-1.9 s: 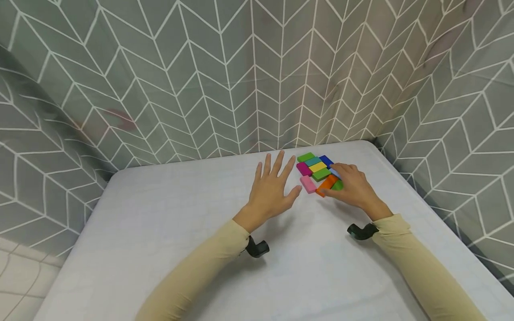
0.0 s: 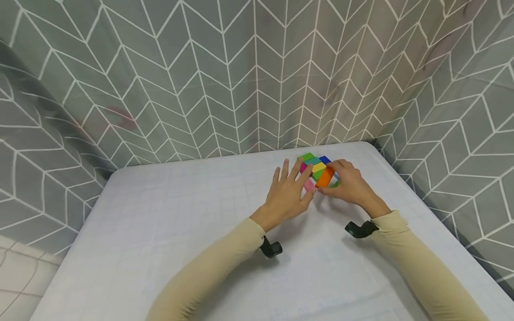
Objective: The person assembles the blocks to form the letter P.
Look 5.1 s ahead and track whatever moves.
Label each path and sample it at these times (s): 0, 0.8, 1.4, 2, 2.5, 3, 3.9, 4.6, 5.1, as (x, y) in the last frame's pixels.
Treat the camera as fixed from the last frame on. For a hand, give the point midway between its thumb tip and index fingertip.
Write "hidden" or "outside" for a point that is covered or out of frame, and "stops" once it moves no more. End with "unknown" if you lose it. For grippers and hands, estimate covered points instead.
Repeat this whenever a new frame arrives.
long orange block: (325, 177) (301, 183) (277, 197) (258, 222) (248, 237) (242, 246) stops
left hand: (312, 178) (275, 178) (250, 194) (229, 215) (221, 228) (221, 242) (238, 252) stops
right hand: (324, 179) (299, 184) (274, 199) (253, 226) (244, 241) (237, 251) (255, 233) (295, 191) (318, 179)

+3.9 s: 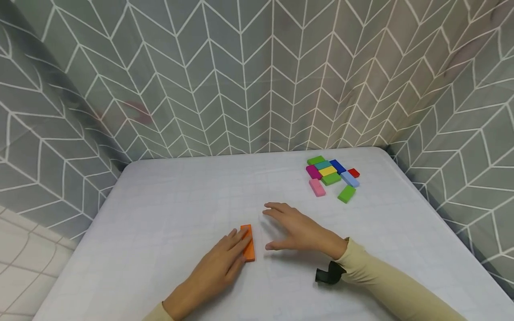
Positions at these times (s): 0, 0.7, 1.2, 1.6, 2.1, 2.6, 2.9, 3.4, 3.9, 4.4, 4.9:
light pink block: (317, 187) (317, 187) (317, 187) (317, 187) (317, 187) (316, 189) (316, 191) (317, 192) (312, 189) (297, 186) (281, 191)
right hand: (262, 232) (304, 192) (329, 182) (336, 184) (323, 190) (317, 191) (317, 194) (317, 195) (311, 191) (296, 190) (279, 195)

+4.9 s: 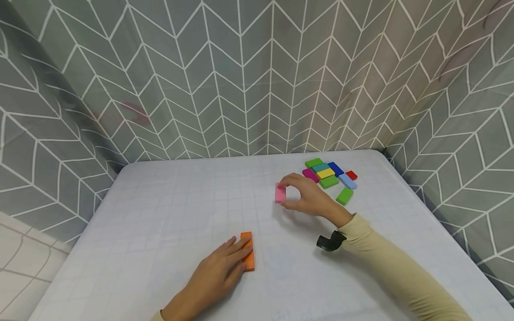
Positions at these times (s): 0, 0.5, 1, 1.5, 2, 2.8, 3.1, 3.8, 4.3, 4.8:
light pink block: (280, 193) (262, 203) (250, 217) (245, 222) stops
left hand: (246, 259) (246, 260) (245, 261) (245, 261) (245, 261) (246, 238) (246, 238) unknown
right hand: (278, 197) (259, 206) (246, 221) (242, 227) (243, 226) (267, 208) (287, 197) (319, 186) (325, 182) (328, 182)

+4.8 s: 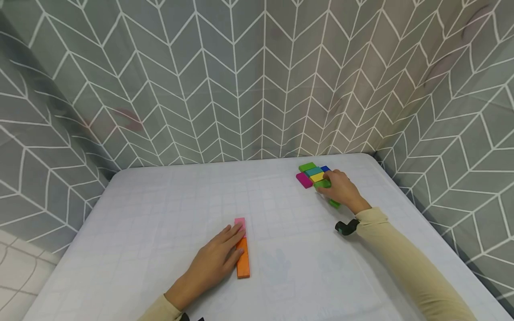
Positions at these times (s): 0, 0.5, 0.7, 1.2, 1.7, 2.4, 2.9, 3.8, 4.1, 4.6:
long orange block: (243, 258) (243, 258) (243, 258) (243, 258) (243, 261) (243, 271) (242, 272) stops
light pink block: (240, 226) (240, 226) (240, 226) (240, 226) (240, 228) (241, 236) stops
green block: (322, 185) (321, 185) (322, 186) (318, 184) (295, 180) (265, 195) (247, 207) (238, 220) stops
right hand: (321, 185) (321, 188) (320, 188) (317, 185) (294, 182) (262, 198) (243, 212) (234, 223) stops

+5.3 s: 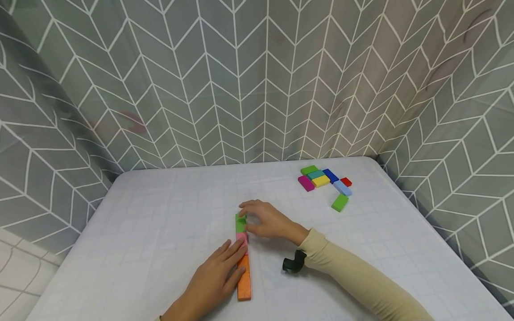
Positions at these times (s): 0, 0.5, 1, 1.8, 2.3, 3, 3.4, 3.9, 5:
magenta block: (306, 183) (306, 183) (306, 183) (306, 183) (306, 182) (307, 184) (304, 182) (289, 180) (246, 196)
right hand: (240, 224) (251, 216) (272, 199) (295, 185) (303, 184) (304, 186) (299, 184) (284, 181) (241, 199)

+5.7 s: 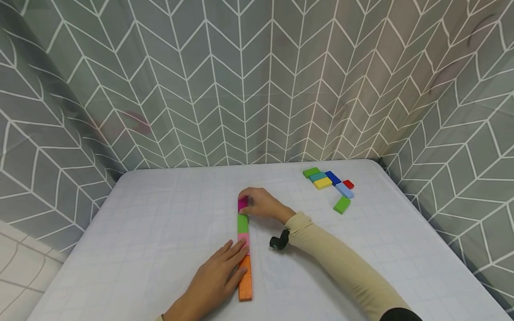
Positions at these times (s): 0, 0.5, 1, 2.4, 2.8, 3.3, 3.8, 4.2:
yellow block: (323, 183) (323, 183) (323, 183) (323, 183) (322, 183) (321, 185) (307, 178) (285, 178)
right hand: (237, 209) (237, 210) (245, 202) (327, 181) (320, 186) (319, 188) (305, 179) (282, 180)

